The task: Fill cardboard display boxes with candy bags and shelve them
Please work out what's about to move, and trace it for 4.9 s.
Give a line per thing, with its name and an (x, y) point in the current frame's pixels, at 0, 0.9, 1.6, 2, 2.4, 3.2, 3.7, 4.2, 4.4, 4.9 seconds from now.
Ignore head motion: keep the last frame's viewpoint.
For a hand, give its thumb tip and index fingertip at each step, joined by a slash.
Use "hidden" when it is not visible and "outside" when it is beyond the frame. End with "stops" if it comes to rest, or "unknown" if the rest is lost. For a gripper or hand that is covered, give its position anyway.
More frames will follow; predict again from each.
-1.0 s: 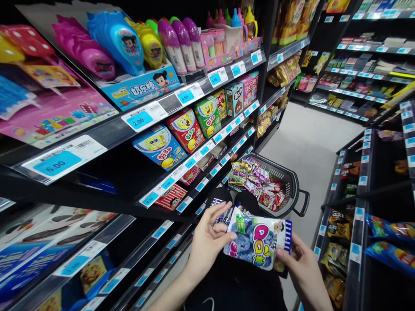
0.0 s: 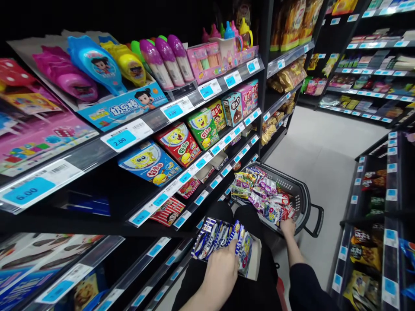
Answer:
blueberry gummy candy bag: (278, 213) (271, 219) stops
blueberry gummy candy bag: (246, 251) (261, 283) (241, 297) (239, 307) (240, 307) outside outside outside outside (250, 294)
left hand: (230, 257)/(235, 241) (242, 305)/(247, 254) (221, 292)/(229, 277) (225, 280)/(228, 287) (220, 287)/(226, 287) (222, 303)/(228, 298) (225, 291)/(223, 293) outside/(232, 301) (219, 296)/(233, 286) (216, 272)/(197, 310)
right hand: (278, 212)/(281, 211) (283, 276)/(268, 264) outside/(263, 290) outside/(265, 300) outside/(277, 282) (279, 302)/outside (277, 298)/outside outside outside/(275, 295) (281, 307)/outside

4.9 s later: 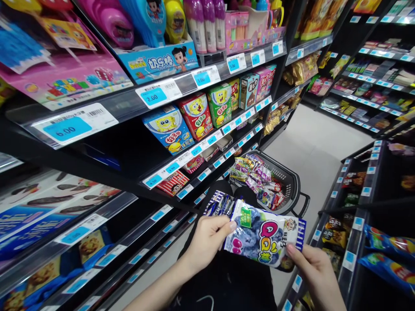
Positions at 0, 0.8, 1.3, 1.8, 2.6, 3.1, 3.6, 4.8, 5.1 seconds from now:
blueberry gummy candy bag: (263, 236) (263, 251) (291, 230) (267, 193) stops
blueberry gummy candy bag: hidden (245, 210) (245, 210) (245, 210) (259, 210) (283, 249) (259, 238) (251, 255) (256, 253)
left hand: (235, 220)/(219, 245) (249, 236)/(244, 224) (244, 237)/(252, 231) (229, 224)/(232, 212) (252, 230)/(255, 228) (255, 261)/(251, 216) (247, 248)/(245, 229) (237, 244)/(242, 242) (239, 253)/(245, 250)
right hand: (285, 245)/(281, 261) (288, 249)/(294, 228) (306, 230)/(306, 235) (271, 189)/(273, 188) (256, 219)/(256, 214) (289, 253)/(281, 252) (274, 258)/(275, 238) (279, 243)/(283, 245) (283, 243)/(282, 249)

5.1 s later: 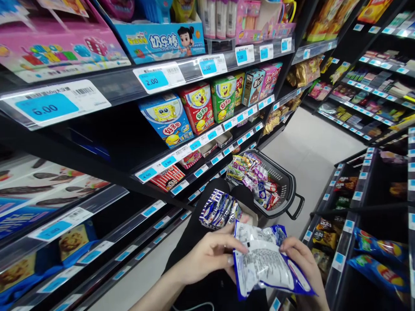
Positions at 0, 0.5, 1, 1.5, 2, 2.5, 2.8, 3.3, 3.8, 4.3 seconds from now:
blueberry gummy candy bag: (267, 260) (261, 252) (256, 236) (258, 240) (254, 271) (271, 258) (271, 272) (296, 232) (262, 191) (261, 190)
left hand: (239, 256)/(245, 252) (227, 235)/(239, 236) (232, 219)/(218, 234) (231, 216)/(229, 230) (217, 238)/(227, 238) (245, 244)/(242, 238) (246, 252)/(237, 265) (225, 225)/(226, 215) (217, 217)/(217, 211) (220, 216)/(221, 213)
right hand: (284, 245)/(282, 252) (277, 264)/(273, 257) (281, 239)/(273, 231) (272, 244)/(265, 243) (296, 303)/(286, 269) (300, 275)/(305, 252) (282, 272)/(284, 279) (299, 229)/(298, 232) (260, 190)/(262, 188) (261, 190)/(262, 192)

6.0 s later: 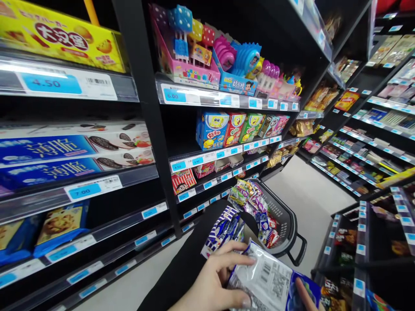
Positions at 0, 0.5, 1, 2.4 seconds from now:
blueberry gummy candy bag: (271, 283) (264, 297) (268, 299) (277, 302)
left hand: outside/(251, 268) (251, 306)/(254, 274) (255, 293)/(258, 298) (256, 297)/(253, 266)

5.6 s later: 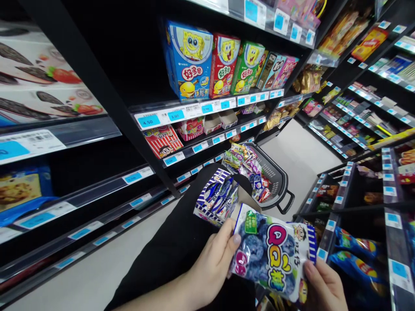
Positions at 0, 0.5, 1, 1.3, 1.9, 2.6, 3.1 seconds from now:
blueberry gummy candy bag: (271, 251) (272, 249) (291, 224) (297, 215) (256, 187) (256, 182) (256, 182)
left hand: (240, 234)/(246, 239) (231, 241)/(236, 250) (236, 272)/(244, 276) (221, 213)/(225, 203) (211, 195)/(211, 195) (215, 191)/(217, 192) (224, 212)/(228, 213)

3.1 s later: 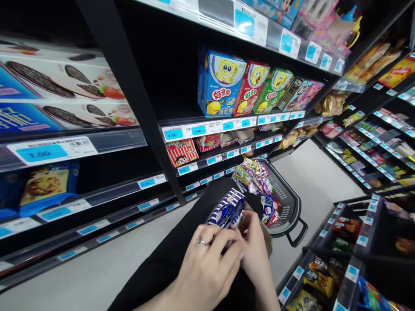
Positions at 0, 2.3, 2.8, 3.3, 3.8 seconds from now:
blueberry gummy candy bag: (237, 225) (268, 275) (259, 275) (261, 267) (258, 272)
left hand: (237, 247)/(242, 247) (243, 305)/(254, 292) (238, 273)/(235, 284) (244, 269)/(238, 273) (243, 261)/(235, 276)

